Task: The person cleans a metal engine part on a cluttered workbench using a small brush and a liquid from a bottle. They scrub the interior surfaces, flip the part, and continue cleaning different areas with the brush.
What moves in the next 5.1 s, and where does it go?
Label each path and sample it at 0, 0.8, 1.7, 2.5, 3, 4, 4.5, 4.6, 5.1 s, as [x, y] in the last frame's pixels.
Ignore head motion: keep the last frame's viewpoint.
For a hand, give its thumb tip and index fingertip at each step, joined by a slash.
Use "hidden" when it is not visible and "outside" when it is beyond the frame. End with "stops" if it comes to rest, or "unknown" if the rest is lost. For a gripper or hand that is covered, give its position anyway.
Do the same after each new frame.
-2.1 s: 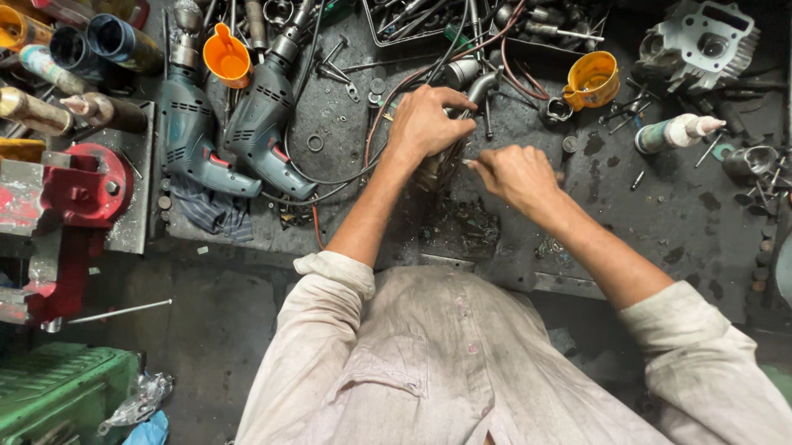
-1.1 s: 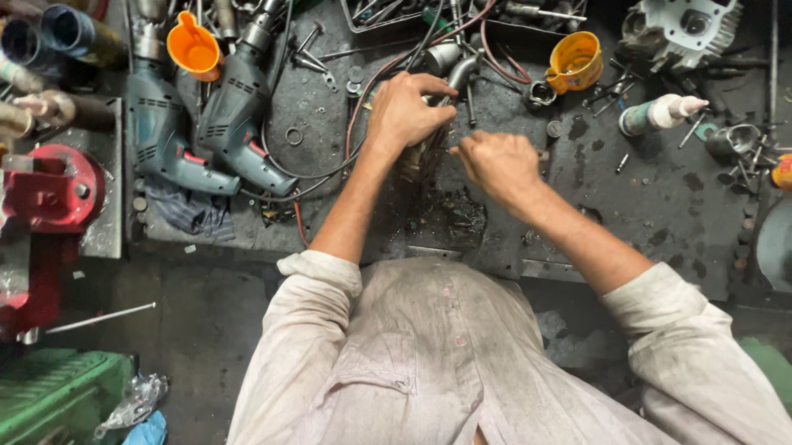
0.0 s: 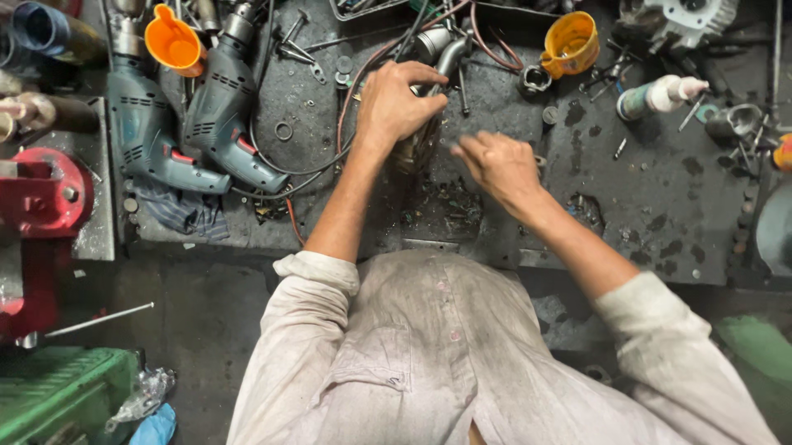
small thin metal cleaning tool with tan handle: [455, 148] [455, 135] [483, 148] [482, 159] [480, 150] [488, 133] [487, 129] [485, 124] [457, 139]
left hand: [440, 100]/[443, 79] [441, 101]/[440, 82] [433, 131]/[438, 105] [434, 139]/[440, 113] [435, 139]/[440, 112] [440, 116]/[441, 96] stops
right hand: [452, 147]/[464, 142] [462, 141]/[469, 138] [451, 157]/[463, 154] [444, 166]/[460, 165] [455, 158]/[464, 158] [445, 151]/[464, 146] [445, 148]/[466, 142] [451, 138]/[465, 132] [460, 140]/[471, 151]

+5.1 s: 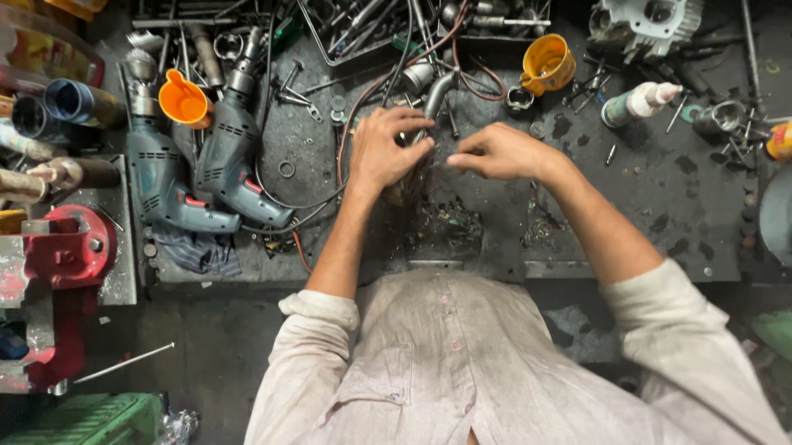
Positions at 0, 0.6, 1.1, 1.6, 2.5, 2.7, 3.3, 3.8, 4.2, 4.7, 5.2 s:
metal cylinder head with curved intake pipe: [403, 167] [399, 162] [405, 169] [409, 172] [433, 184] [424, 178] [428, 185] [430, 196] [397, 139] [403, 123] [413, 127]
small thin metal cleaning tool with tan handle: [449, 162] [472, 178] [482, 191] [490, 192] [481, 186] [458, 174] [441, 170] [450, 170] [508, 165] [516, 162] [489, 180]
left hand: [431, 144]/[431, 124] [410, 181]/[388, 137] [430, 118]/[409, 108] [449, 107]/[434, 118] [348, 175]/[343, 171] [336, 183]/[340, 181] [362, 205]/[357, 203] [419, 227]/[391, 194] [415, 182]/[402, 176] [442, 196]/[420, 173] [446, 84]/[447, 68]
right hand: [451, 163]/[464, 172] [470, 182]/[469, 179] [482, 188]/[478, 191] [491, 191]/[483, 192] [486, 187]/[482, 187] [464, 182]/[468, 174] [449, 177]/[455, 171] [458, 175]/[463, 169] [515, 174]/[519, 172] [519, 172]/[525, 168] [495, 191]/[501, 183]

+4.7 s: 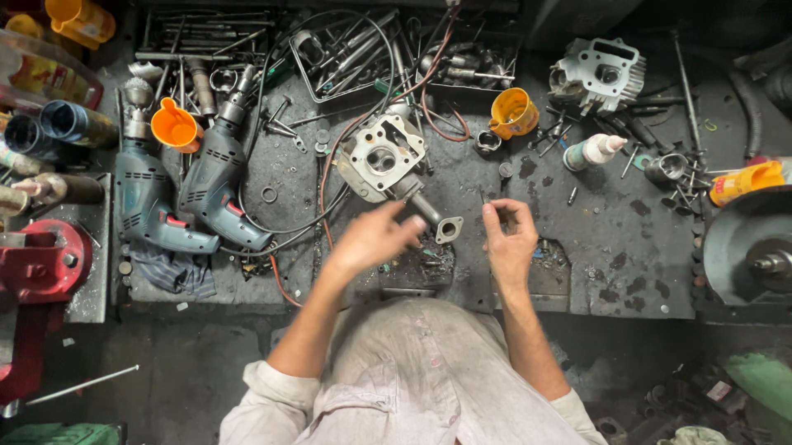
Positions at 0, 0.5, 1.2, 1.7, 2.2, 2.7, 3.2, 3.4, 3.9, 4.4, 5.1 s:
metal cylinder head with curved intake pipe: [381, 158] [390, 162] [385, 189] [391, 192] [401, 191] stops
small thin metal cleaning tool with tan handle: [484, 199] [460, 214] [451, 213] [458, 220] [429, 207] stops
left hand: [415, 227]/[397, 205] [418, 126]/[421, 112] [358, 167]/[338, 162] [393, 172]/[371, 161] [425, 178]/[418, 154] [431, 166]/[428, 148] stops
right hand: [487, 208]/[493, 205] [465, 225]/[471, 218] [457, 222]/[459, 218] [463, 230]/[465, 225] [432, 213]/[436, 205] [426, 204]/[427, 198] [429, 208]/[432, 202] [428, 207]/[430, 202] stops

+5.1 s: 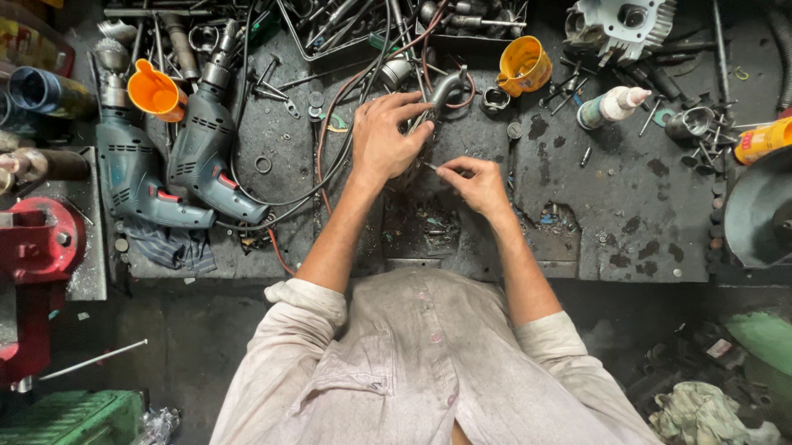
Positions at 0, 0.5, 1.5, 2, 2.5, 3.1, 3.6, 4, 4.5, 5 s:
right hand: [433, 166]/[433, 161] [435, 161]/[437, 155] [437, 163]/[440, 158] [433, 168]/[436, 162] [439, 165]/[441, 160] [434, 169]/[436, 166] [435, 169]/[438, 165] [440, 166]/[445, 161] [441, 164]/[446, 158] [442, 159]/[450, 153]

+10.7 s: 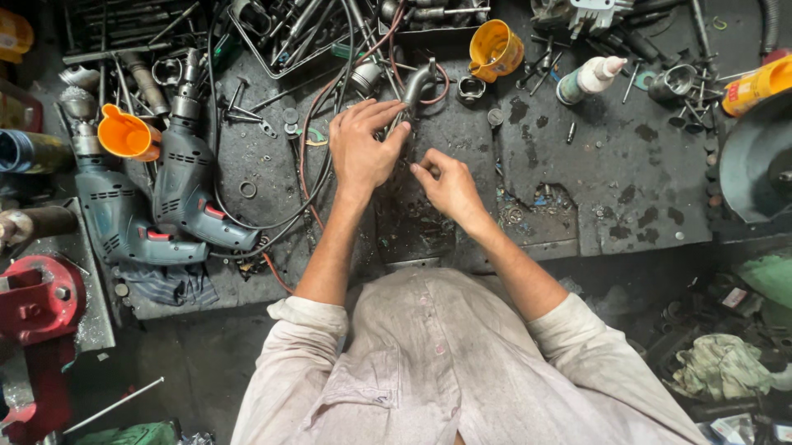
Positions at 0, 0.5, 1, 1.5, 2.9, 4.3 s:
small thin metal cleaning tool with tan handle: [410, 164] [413, 159] [418, 151] [419, 150] [420, 153] [435, 126]
right hand: [414, 167]/[423, 170] [414, 164]/[425, 165] [421, 156]/[430, 157] [421, 154]/[430, 152] [422, 154]/[436, 154] [433, 132]/[445, 133]

